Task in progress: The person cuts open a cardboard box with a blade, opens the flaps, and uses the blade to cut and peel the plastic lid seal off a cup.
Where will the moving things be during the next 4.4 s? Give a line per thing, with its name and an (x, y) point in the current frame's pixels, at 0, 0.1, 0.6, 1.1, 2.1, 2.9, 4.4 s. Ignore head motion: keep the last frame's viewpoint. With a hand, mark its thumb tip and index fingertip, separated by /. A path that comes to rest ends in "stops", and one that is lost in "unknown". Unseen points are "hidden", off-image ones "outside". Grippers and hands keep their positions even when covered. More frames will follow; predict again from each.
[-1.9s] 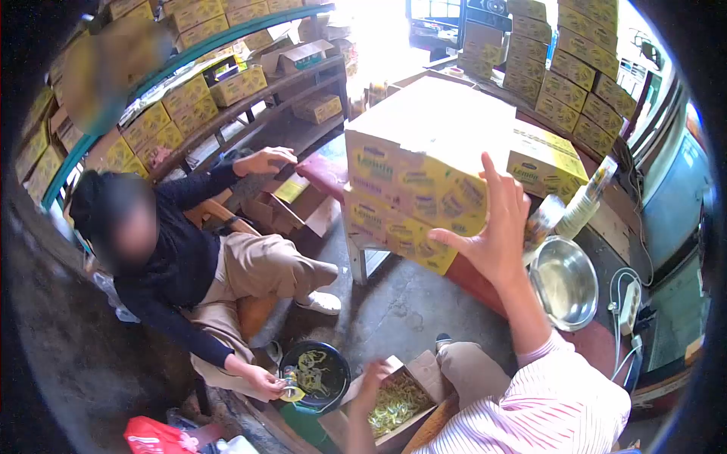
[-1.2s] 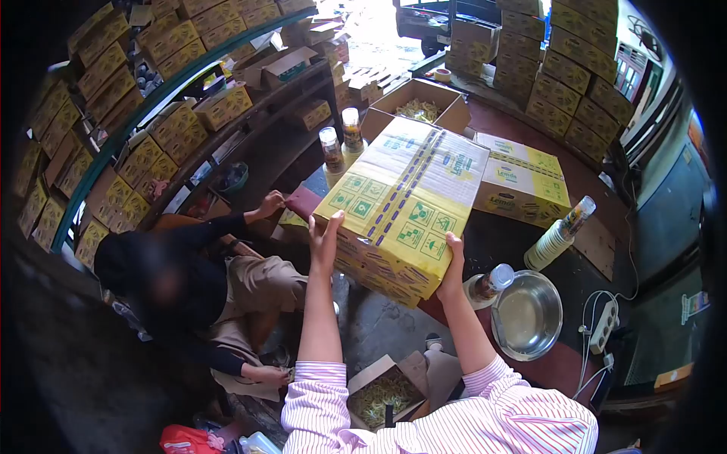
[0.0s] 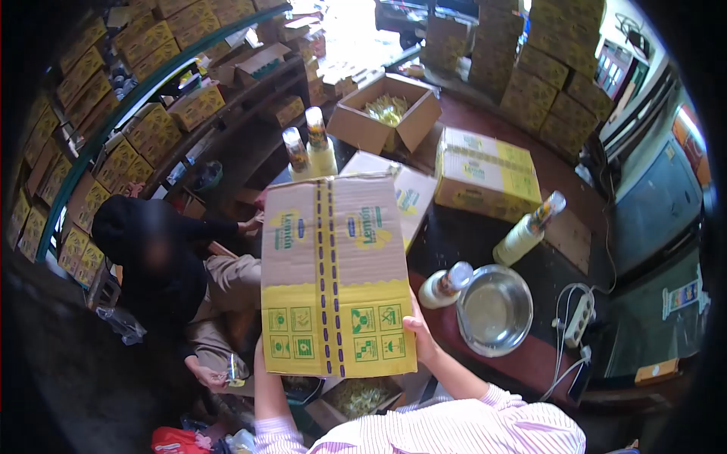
yellow Lemon cardboard box: (335, 276) (330, 281) (314, 364) (361, 393) (359, 312) (349, 318) (346, 323)
left hand: (285, 269)/(310, 279) (285, 266)/(311, 276) (286, 377)/(311, 370) (333, 412)/(352, 405) (323, 324)/(335, 320) (328, 346)/(333, 339) (397, 406)/(383, 392)
right hand: (407, 318)/(403, 283) (397, 334)/(405, 285) (369, 387)/(360, 341) (391, 377)/(389, 375) (378, 300)/(372, 305) (351, 331)/(347, 333) (468, 331)/(474, 312)

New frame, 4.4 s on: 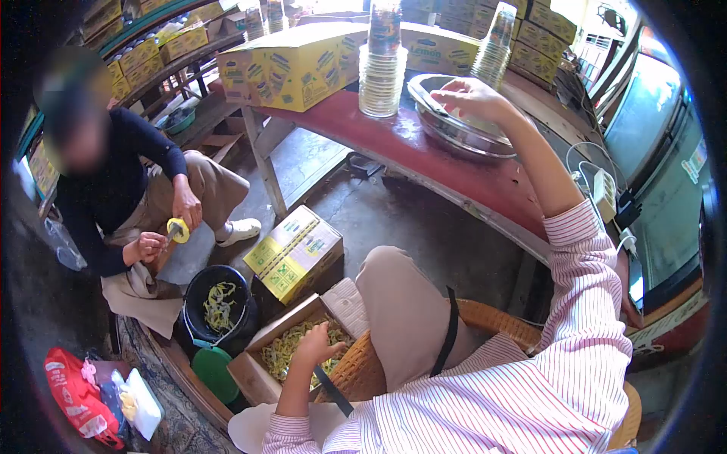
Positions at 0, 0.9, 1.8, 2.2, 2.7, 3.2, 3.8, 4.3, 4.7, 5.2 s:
small knife blade: hidden (315, 217) (325, 219) (328, 222) (331, 222) (328, 220) (275, 239) (263, 269) stops
left hand: (345, 346)/(324, 324) (325, 353)/(302, 341) (330, 341)/(312, 333) (333, 344)/(315, 335) stops
right hand: (434, 95)/(440, 92) (326, 217)/(320, 215) (331, 219)/(326, 216) (334, 223)/(328, 220) (339, 220)/(333, 219) (336, 217)/(329, 217) (283, 235)/(277, 240) (270, 265)/(264, 268) stops

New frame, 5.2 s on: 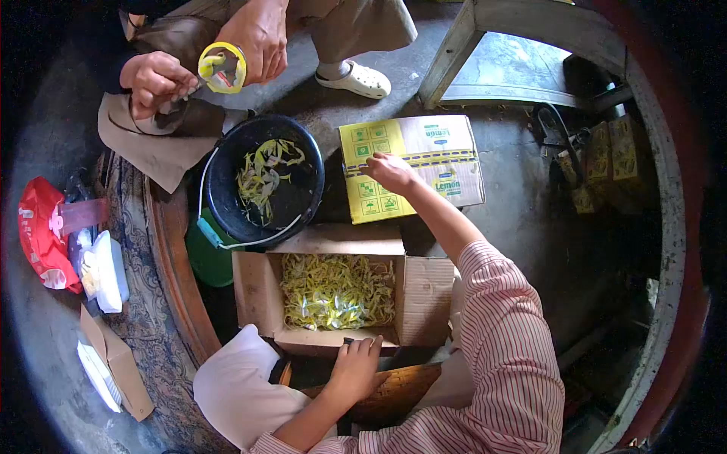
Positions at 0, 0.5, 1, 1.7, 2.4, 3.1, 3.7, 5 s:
small knife blade: (360, 168) (363, 169) (386, 163) (369, 166) (379, 164) (404, 161) (399, 161) (423, 160)
right hand: (372, 174)/(368, 173) (374, 175)/(373, 173) (394, 171)/(390, 166) (379, 173)/(376, 170) (389, 172)/(389, 169) (412, 170)/(410, 166) (408, 168)/(404, 164) (433, 168)/(427, 162)

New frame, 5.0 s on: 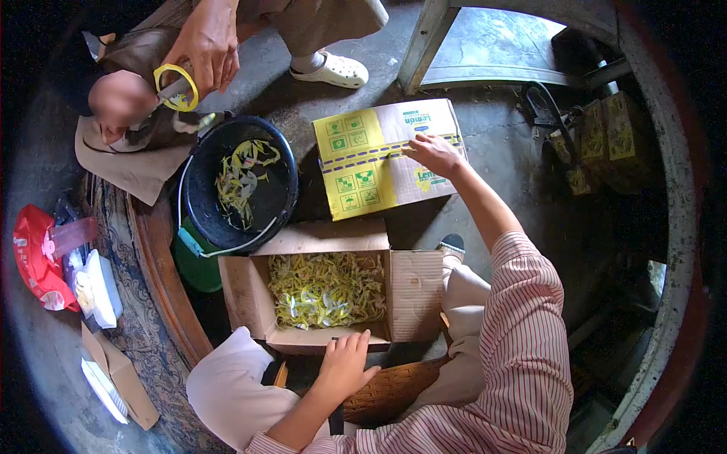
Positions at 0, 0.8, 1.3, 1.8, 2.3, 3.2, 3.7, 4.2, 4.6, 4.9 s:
small knife blade: (402, 149) (413, 145) (428, 143) (440, 141) (463, 140) (467, 138) (457, 140) (468, 139) (468, 140) (394, 183)
right hand: (413, 157)/(407, 151) (425, 153)/(419, 149) (438, 152)/(431, 146) (451, 150)/(443, 143) (471, 148)/(462, 142) (475, 148)/(468, 142) (468, 149)/(460, 142) (475, 148)/(472, 143) (480, 146)/(471, 131) (406, 187)/(393, 168)

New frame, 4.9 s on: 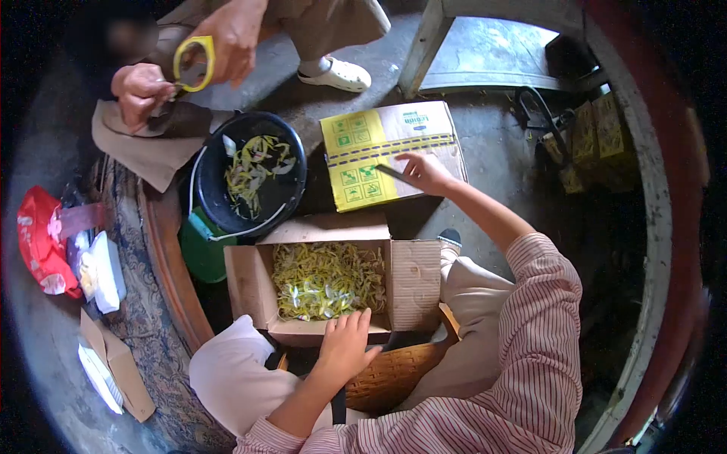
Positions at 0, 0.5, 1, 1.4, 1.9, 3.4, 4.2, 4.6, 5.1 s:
yellow Lemon cardboard box: (392, 154) (392, 154) (392, 154) (392, 154) (392, 155) (392, 156) (392, 156) (393, 155) (394, 169)
small knife blade: (395, 174) (539, 315) hidden hidden hidden hidden hidden hidden hidden
left hand: (377, 349)/(365, 311) (366, 361)/(350, 321) (362, 356)/(344, 315) (362, 352)/(344, 312) (365, 323)/(347, 292) (364, 318)/(348, 289) (365, 317)/(347, 287) (365, 319)/(348, 286) (360, 326)/(340, 290)
right hand: (406, 177)/(394, 161) (535, 336)/(539, 325) unknown

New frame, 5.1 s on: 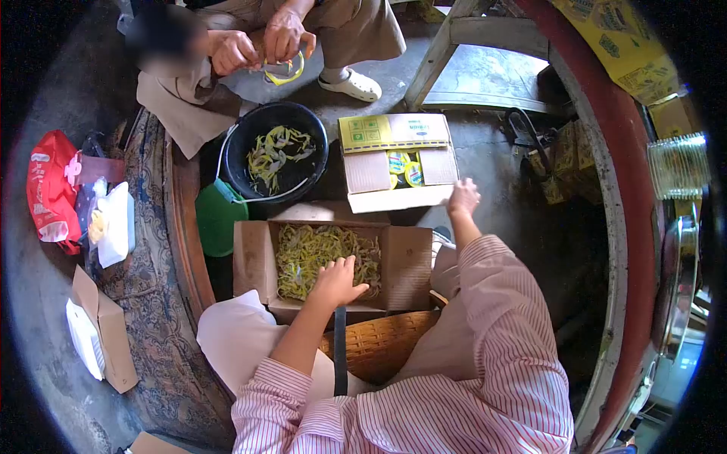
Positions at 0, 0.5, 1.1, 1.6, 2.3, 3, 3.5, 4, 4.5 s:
small knife blade: hidden hidden hidden hidden hidden hidden hidden (676, 295) (660, 268)
open brown box of yellow scraps: (328, 263) (328, 263) (330, 280) (326, 273) stops
left hand: (366, 286)/(349, 255) (364, 262)/(344, 236) (350, 252)/(351, 243) (337, 233)/(339, 225) (346, 239)/(336, 216) (348, 278)/(337, 247) (343, 297)/(331, 262) (341, 294)/(328, 261) (339, 294)/(323, 263)
right hand: (454, 193)/(456, 187) (395, 212)/(394, 199) (392, 238)/(394, 209) (361, 203)/(384, 207) (397, 133)/(393, 141) (380, 147)/(391, 148) (376, 204)/(385, 191) (635, 334)/(649, 331) (647, 292)/(665, 278)

